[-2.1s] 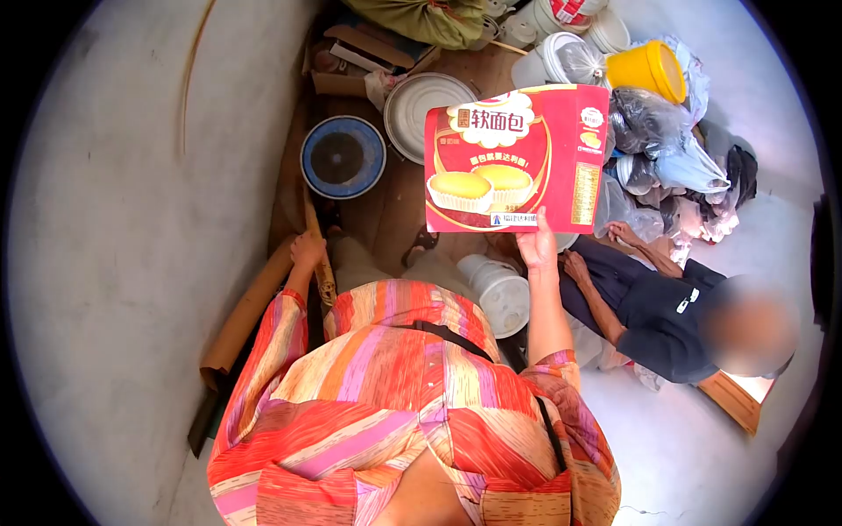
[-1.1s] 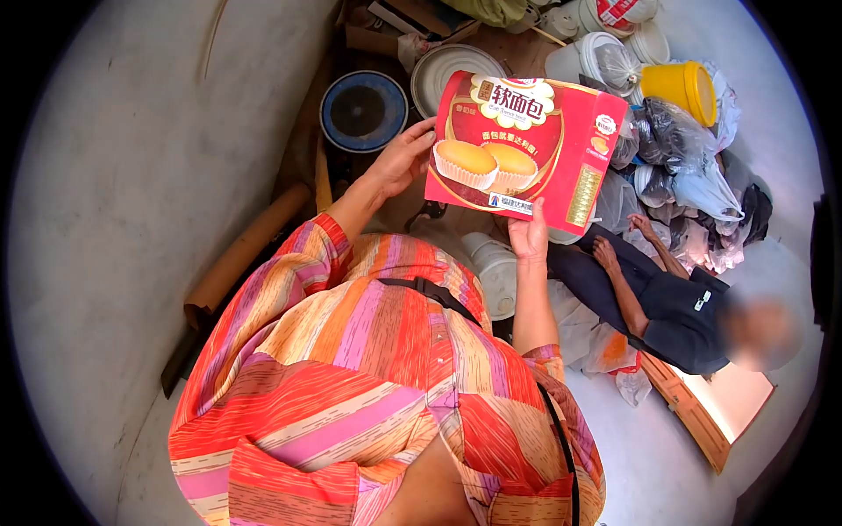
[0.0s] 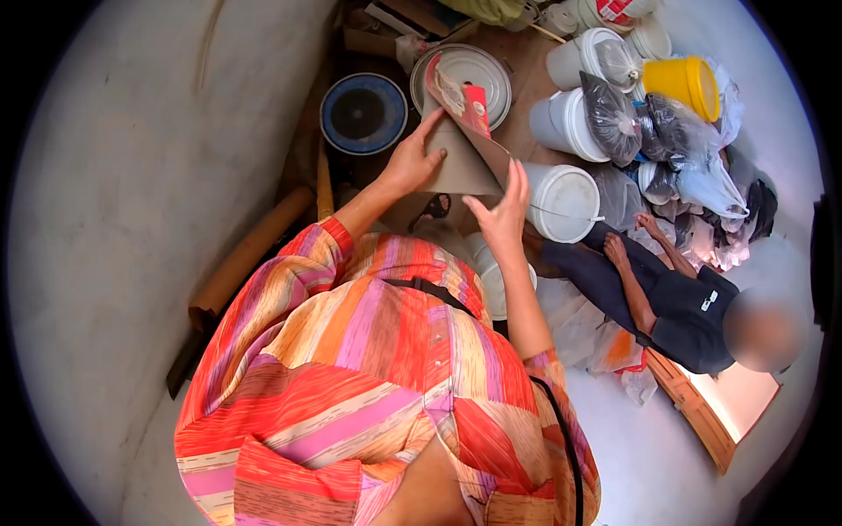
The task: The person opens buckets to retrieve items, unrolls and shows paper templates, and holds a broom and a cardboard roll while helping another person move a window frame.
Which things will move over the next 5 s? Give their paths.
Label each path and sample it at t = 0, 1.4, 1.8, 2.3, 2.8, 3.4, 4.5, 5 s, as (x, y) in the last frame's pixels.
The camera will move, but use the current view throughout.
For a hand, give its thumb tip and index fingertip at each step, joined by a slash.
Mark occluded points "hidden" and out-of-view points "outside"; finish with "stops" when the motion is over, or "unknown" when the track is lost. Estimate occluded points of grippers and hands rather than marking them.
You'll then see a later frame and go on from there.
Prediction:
red printed cardboard template: (467, 135) (525, 142) (532, 141) (502, 163) (529, 176) (531, 157) (489, 92) (502, 128)
left hand: (443, 151)/(437, 108) (382, 139)/(374, 99) (381, 122)/(389, 113) (436, 154)/(456, 152) (476, 176)/(455, 140) (421, 154)/(426, 146) (375, 49)/(388, 44) (412, 17)/(387, 15)
right hand: (476, 194)/(516, 161) (645, 218)/(639, 206) (639, 210)/(637, 193) (478, 198)/(472, 177) (558, 213)/(547, 209) (623, 249)/(625, 235) (603, 155)/(601, 129) (583, 167)/(571, 152)

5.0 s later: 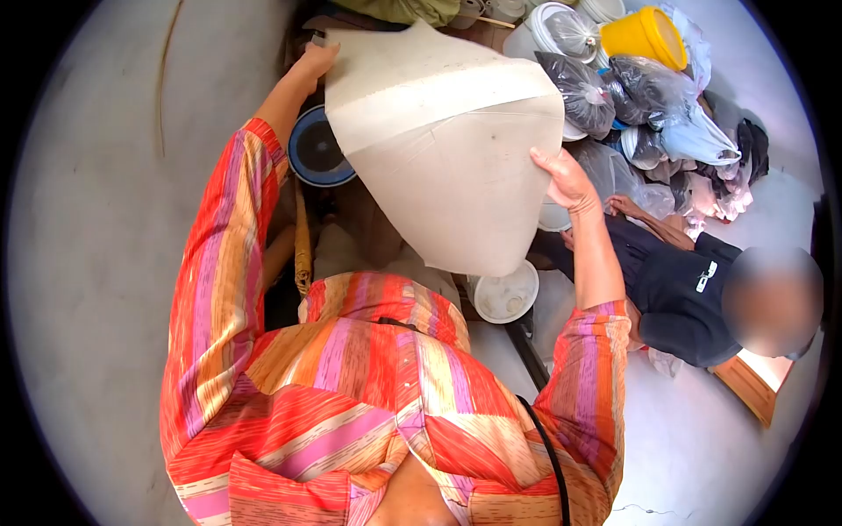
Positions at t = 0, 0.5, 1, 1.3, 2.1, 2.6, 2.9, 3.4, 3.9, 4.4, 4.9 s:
red printed cardboard template: (445, 131) (447, 177) (503, 167) (529, 174) (482, 196) (514, 190) (527, 208) (499, 174) (482, 135) (460, 129) (439, 123)
left hand: (336, 43)/(315, 48) (517, 79)/(499, 38) (409, 44)/(445, 40) (427, 77)/(455, 75) (527, 89)/(519, 69) (418, 80)/(427, 75) (429, 139)/(441, 154) (433, 148)/(441, 146) (417, 149)/(423, 139) (408, 145)/(413, 136) (390, 142)/(395, 134)
right hand: (534, 151)/(520, 138) (510, 154)/(504, 142) (564, 180)/(559, 166) (572, 194)/(568, 182) (505, 162)/(499, 157) (554, 183)/(547, 180) (584, 190)/(573, 185) (573, 197)/(569, 193) (575, 199)/(567, 192) (602, 234)/(602, 231) (588, 212)/(578, 202)

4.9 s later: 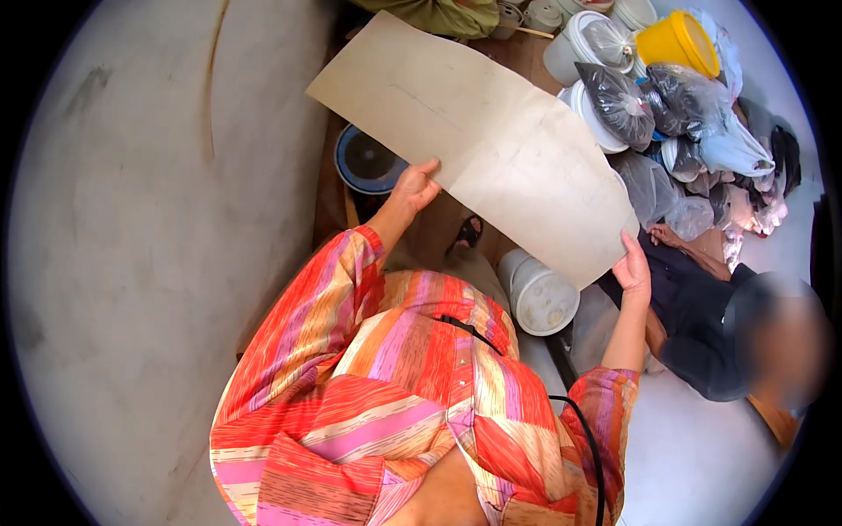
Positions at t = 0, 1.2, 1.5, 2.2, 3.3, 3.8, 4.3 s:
red printed cardboard template: (484, 142) (473, 46) (371, 74) (389, 58) (418, 57) (395, 61) (395, 61)
straw broom: (350, 208) (338, 247) (335, 243) (327, 242) (332, 253) (309, 212) (317, 200)
left hand: (436, 158)/(441, 150) (322, 241)/(312, 235) (339, 267)/(325, 269) (322, 265)/(318, 271) (325, 267)/(324, 275) (303, 266)/(290, 258) (316, 224)/(309, 220)
right hand: (626, 231)/(617, 220) (526, 58)/(526, 51) (418, 73)/(420, 69) (413, 69)/(412, 70) (437, 78)/(434, 79) (417, 116)/(427, 110) (407, 178)/(412, 176)

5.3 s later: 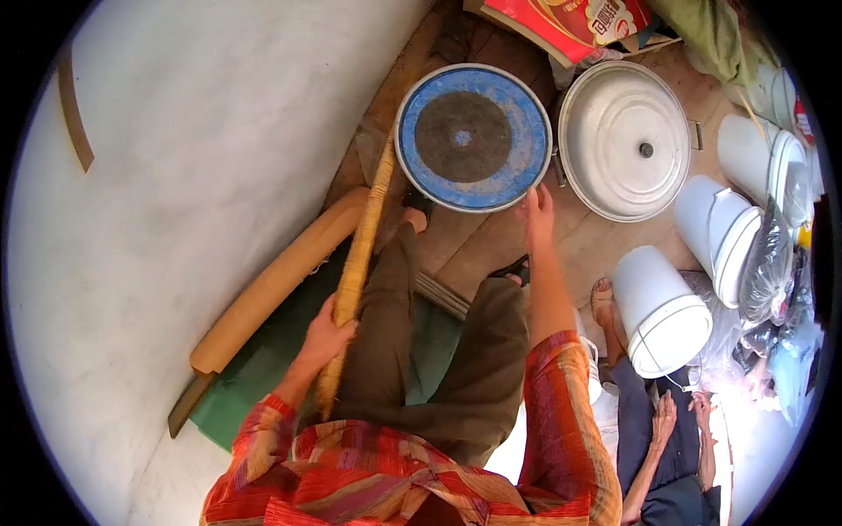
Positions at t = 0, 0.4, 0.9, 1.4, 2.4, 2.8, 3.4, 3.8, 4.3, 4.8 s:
straw broom: (364, 237) (327, 263) (425, 386) (337, 298) (337, 260) (297, 303) (481, 492) (415, 388) (348, 406) (433, 483)
black cutting disc: (462, 137) (462, 137) (462, 137) (462, 137) (453, 150) (560, 280) (645, 401) (620, 423) (633, 447) (607, 450)
left hand: (351, 322)/(335, 290) (311, 415)/(278, 374) (339, 481)/(325, 446) (284, 441)/(255, 397) (291, 433)/(272, 385) (294, 445)/(260, 405) outside/(380, 523) (389, 448)/(364, 414) (352, 459)/(324, 417) (350, 507)/(352, 483)
right hand: (529, 191)/(537, 185) (550, 284)/(547, 275) (614, 312)/(612, 300) (583, 264)/(581, 249) (489, 154)/(505, 155) (585, 289)/(586, 275) (655, 406)/(657, 398) (632, 425)/(634, 418) (637, 451)/(641, 443) (613, 457)/(617, 449)

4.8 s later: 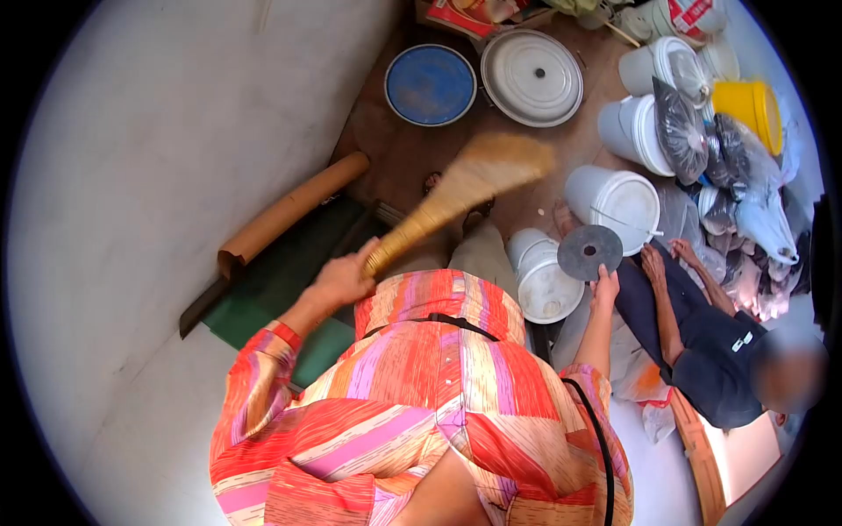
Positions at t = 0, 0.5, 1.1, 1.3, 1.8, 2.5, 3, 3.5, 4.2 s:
straw broom: (437, 208) (429, 217) (391, 228) (382, 219) (451, 243) (450, 253) (339, 236) (326, 148) (310, 140)
black cutting disc: (589, 252) (573, 257) (571, 255) (571, 256) (585, 252) (582, 226) (527, 166) (477, 109) (469, 115)
left hand: (368, 282)/(373, 234) (378, 282)/(380, 243) (370, 298)/(360, 255) (349, 290)/(342, 240) (397, 288)/(406, 249) (409, 311)/(405, 270) (346, 245)/(356, 254) (283, 179)/(280, 177) (398, 94)/(389, 92)
right hand: (601, 265)/(603, 262) (593, 264)/(595, 261) (593, 260)/(595, 255) (591, 253)/(593, 250) (599, 250)/(600, 247) (602, 224)/(599, 221) (571, 171)/(567, 169) (538, 167)/(538, 166) (507, 180)/(506, 179)

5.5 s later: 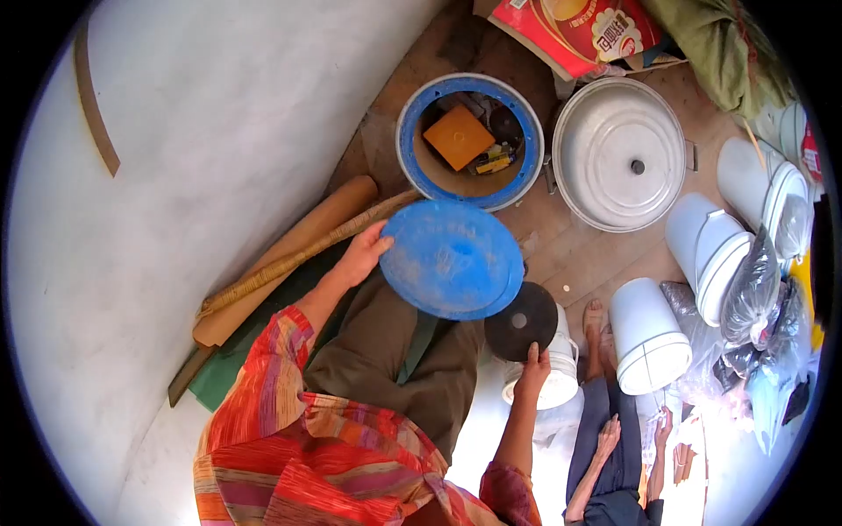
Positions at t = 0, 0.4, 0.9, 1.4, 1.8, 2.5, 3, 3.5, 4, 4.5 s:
black cutting disc: (520, 321) (540, 353) (542, 344) (538, 313) (516, 252) (477, 147) (478, 145) (466, 176) (524, 290) (607, 311)
blue bucket lid: (451, 259) (461, 273) (454, 271) (466, 146) (469, 143) (468, 141) (472, 143) (462, 172) (517, 284) (601, 306)
yellow metal bucket with blue rim: (470, 141) (470, 141) (470, 141) (470, 141) (470, 141) (470, 141) (472, 142) (470, 157) (520, 269) (600, 293)
left hand: (392, 241)/(398, 226) (410, 273)/(417, 264) (428, 280)/(438, 272) (402, 149)/(404, 134) (410, 152)/(402, 135) (404, 128)/(395, 117) (408, 111)/(405, 100) (402, 134)/(397, 131) (472, 260)/(463, 243) (580, 289)/(575, 277)
right hand: (533, 346)/(533, 339) (550, 373)/(553, 366) (550, 368)/(553, 361) (552, 347)/(553, 335) (540, 285)/(541, 273) (504, 171)/(524, 164) (534, 183)/(543, 177) (520, 208)/(522, 210) (573, 305)/(565, 310) (640, 325)/(632, 327)

